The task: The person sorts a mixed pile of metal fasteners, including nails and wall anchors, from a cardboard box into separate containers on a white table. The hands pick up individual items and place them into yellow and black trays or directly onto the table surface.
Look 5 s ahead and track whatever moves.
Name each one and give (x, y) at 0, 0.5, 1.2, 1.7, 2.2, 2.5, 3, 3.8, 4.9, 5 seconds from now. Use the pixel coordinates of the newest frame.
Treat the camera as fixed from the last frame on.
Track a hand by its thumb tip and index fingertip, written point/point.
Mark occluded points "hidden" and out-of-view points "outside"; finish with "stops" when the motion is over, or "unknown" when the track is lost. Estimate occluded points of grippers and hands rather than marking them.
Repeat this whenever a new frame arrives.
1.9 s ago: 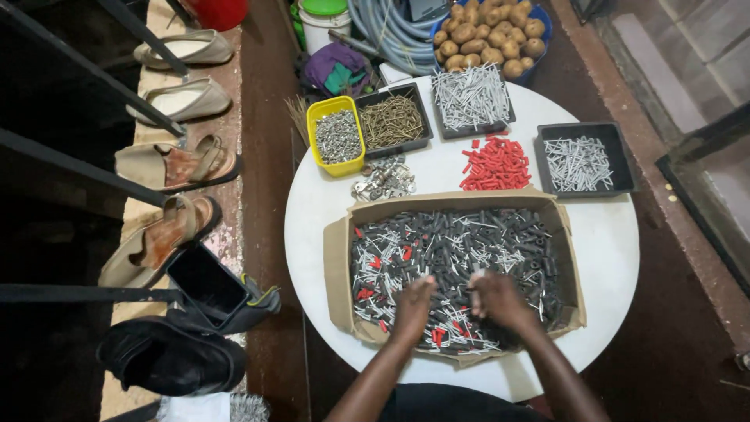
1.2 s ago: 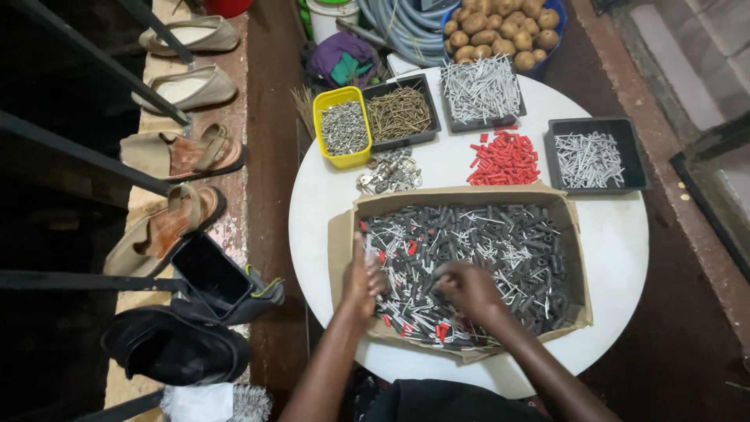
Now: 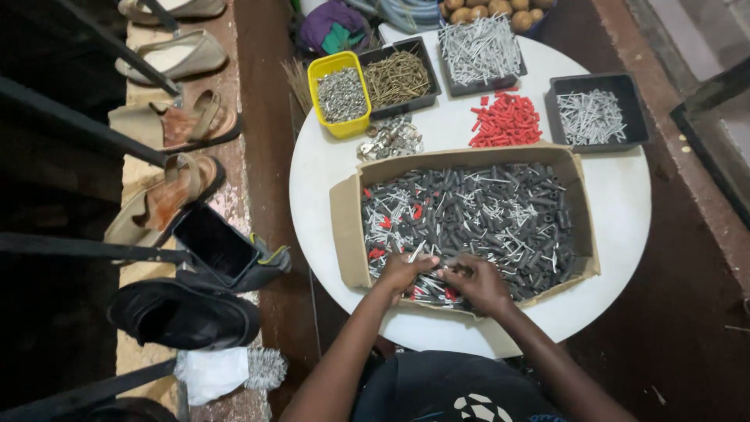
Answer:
bunch of silver nails: (417, 253) (428, 257) (451, 249) (419, 251) (452, 269) (441, 261) (396, 255) (386, 235) (438, 264) (434, 242)
left hand: (438, 263)/(434, 262) (450, 269)/(442, 251) (457, 252)/(454, 265) (430, 251)/(417, 251) (451, 253)/(462, 247) (428, 233)/(444, 246) (382, 229)/(400, 257) (375, 215)/(387, 239) (463, 261)/(442, 266) (457, 229)/(448, 244)
right hand: (440, 276)/(445, 266) (448, 264)/(444, 260) (460, 242)/(463, 249) (496, 223)/(489, 225) (458, 245)/(464, 239) (479, 230)/(479, 226) (523, 224)/(526, 220) (440, 290)/(445, 285) (508, 202)/(503, 206) (492, 214)/(487, 216)

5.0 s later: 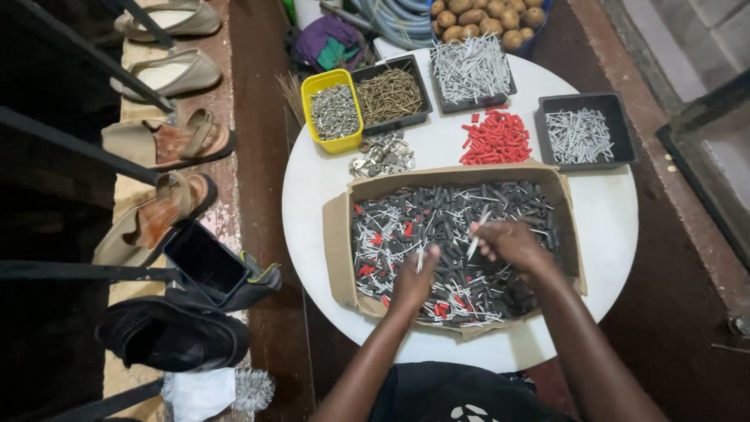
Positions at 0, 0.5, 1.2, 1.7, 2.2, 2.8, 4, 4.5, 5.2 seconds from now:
bunch of silver nails: (421, 259) (419, 261) (367, 243) (374, 251) (379, 257) (373, 257) (409, 262) (388, 285) (397, 255)
left hand: (442, 247)/(435, 261) (411, 250)/(431, 248) (381, 231)/(383, 251) (388, 246)/(392, 253) (392, 259)/(393, 257) (389, 259)/(390, 256) (427, 265)/(424, 276) (387, 245)/(391, 267) (419, 256)/(418, 258)
right hand: (478, 232)/(473, 234) (419, 279)/(427, 275) (411, 291)/(420, 281) (403, 284)/(405, 278) (402, 289)/(404, 277) (409, 275)/(410, 273) (418, 254)/(419, 257) (418, 286)/(426, 283) (420, 267)/(419, 265)

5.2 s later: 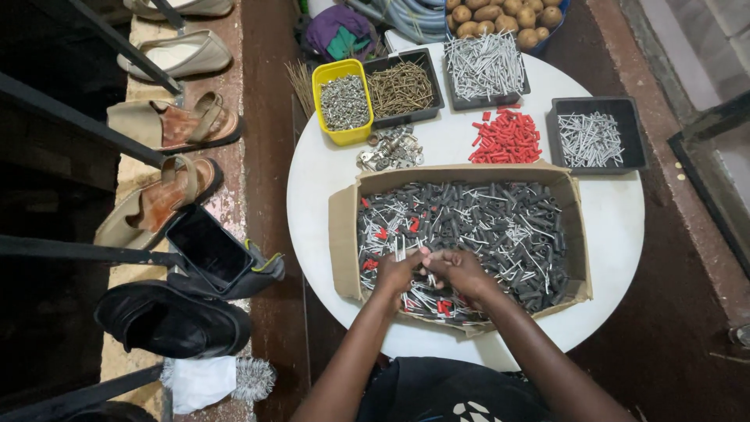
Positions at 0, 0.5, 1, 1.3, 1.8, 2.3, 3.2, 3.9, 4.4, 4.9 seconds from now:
bunch of silver nails: (402, 250) (406, 246) (408, 243) (413, 233) (375, 205) (431, 216) (570, 129) hidden hidden hidden
left hand: (424, 252)/(422, 253) (430, 245)/(428, 252) (434, 245)/(433, 249) (433, 233)/(433, 239) (398, 206)/(392, 216) (455, 212)/(447, 224) (588, 129)/(597, 138) (437, 216)/(435, 221) (399, 288)/(392, 265) (369, 264)/(372, 244)
right hand: (425, 262)/(424, 260) (437, 269)/(436, 267) (443, 267)/(439, 270) (442, 248)/(436, 260) (443, 273)/(450, 284) (446, 238)/(447, 230) (487, 263)/(483, 263) (528, 241)/(530, 229) (515, 247)/(520, 244) (401, 241)/(402, 240)

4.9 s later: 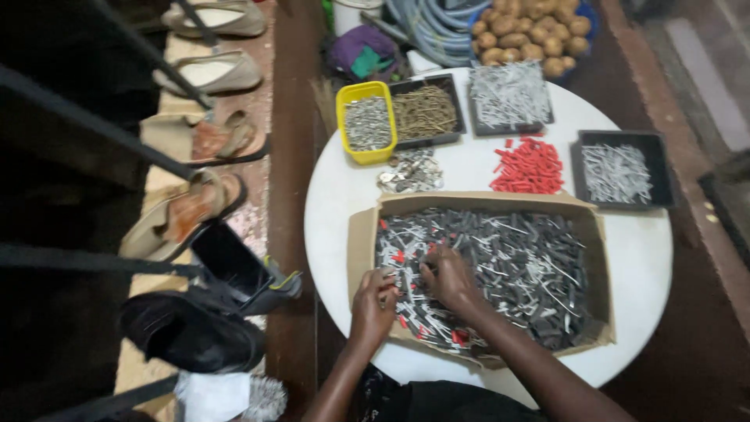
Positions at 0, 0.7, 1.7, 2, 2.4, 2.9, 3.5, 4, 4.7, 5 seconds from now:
bunch of silver nails: hidden (421, 274) (477, 288) (478, 280) (482, 282) (484, 288) (459, 273) (459, 251) (418, 268) (437, 280)
left hand: (391, 290)/(395, 271) (438, 280)/(431, 271) (479, 278)/(485, 287) (483, 285)/(485, 301) (487, 297)/(483, 295) (482, 289)/(477, 305) (463, 273)/(453, 287) (472, 247)/(470, 260) (438, 265)/(440, 274) (463, 285)/(460, 284)
right hand: (423, 268)/(424, 267) (429, 270)/(427, 264) (483, 264)/(473, 266) (479, 264)/(472, 269) (487, 267)/(478, 269) (486, 267)/(475, 274) (464, 292)/(459, 305) (475, 273)/(473, 291) (455, 315)/(461, 310) (471, 283)/(467, 278)

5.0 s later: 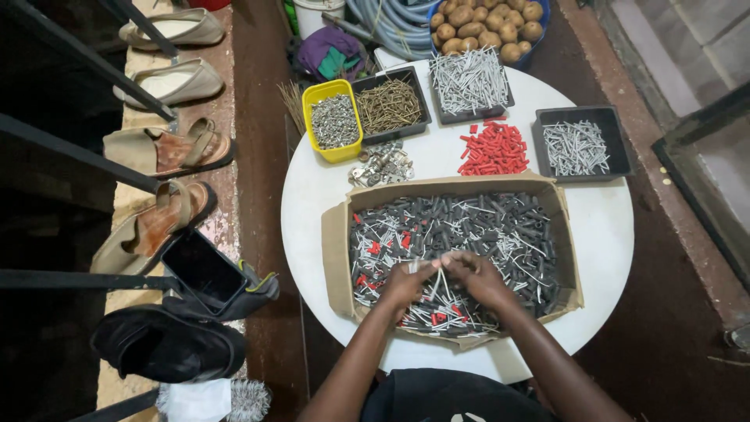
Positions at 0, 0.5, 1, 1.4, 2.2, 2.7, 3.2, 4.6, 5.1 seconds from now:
bunch of silver nails: (414, 266) (388, 255) (403, 254) (379, 268) (409, 255) (410, 246) (416, 251) (406, 266) (401, 266)
left hand: (438, 268)/(436, 268) (409, 247)/(406, 252) (397, 239)/(405, 253) (381, 245)/(386, 256) (424, 250)/(426, 263) (420, 237)/(421, 252) (430, 241)/(431, 260) (418, 263)/(410, 274) (423, 262)/(417, 280)
right hand: (446, 265)/(442, 261) (439, 283)/(434, 300) (427, 275)/(426, 272) (410, 316)/(421, 308) (429, 274)/(423, 282) (435, 276)/(432, 289) (430, 266)/(432, 283) (430, 300)/(438, 293) (429, 280)/(422, 286)

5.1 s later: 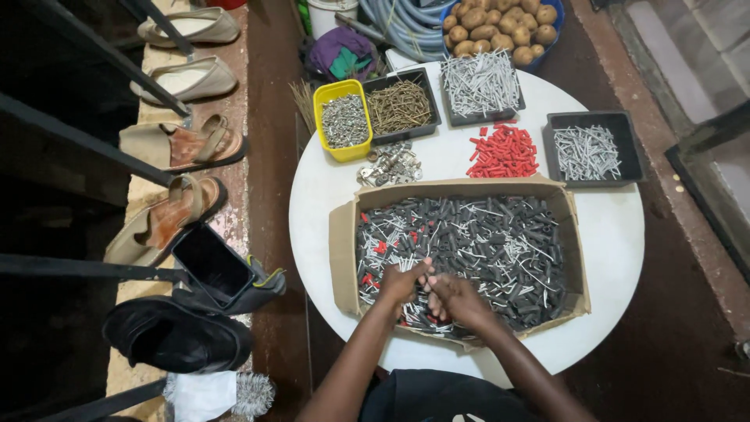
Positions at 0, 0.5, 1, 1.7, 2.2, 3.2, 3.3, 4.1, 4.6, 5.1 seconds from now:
bunch of silver nails: (407, 265) (391, 251) (394, 281) (391, 291) (387, 282) (388, 288) (388, 286) (422, 269) (436, 263) (458, 262)
left hand: (428, 261)/(422, 280) (418, 248)/(396, 257) (389, 246)/(394, 264) (395, 256)/(392, 258) (383, 243)/(375, 270) (390, 247)/(385, 272) (389, 246)/(391, 268) (439, 277)/(429, 288) (457, 262)/(445, 281) (467, 272)/(455, 281)
right hand: (434, 280)/(427, 286) (451, 276)/(443, 292) (470, 268)/(469, 271) (450, 313)/(457, 313) (439, 318)/(448, 310) (428, 317)/(439, 313) (430, 311)/(436, 307) (455, 254)/(450, 256) (464, 245)/(457, 251) (472, 242)/(466, 244)

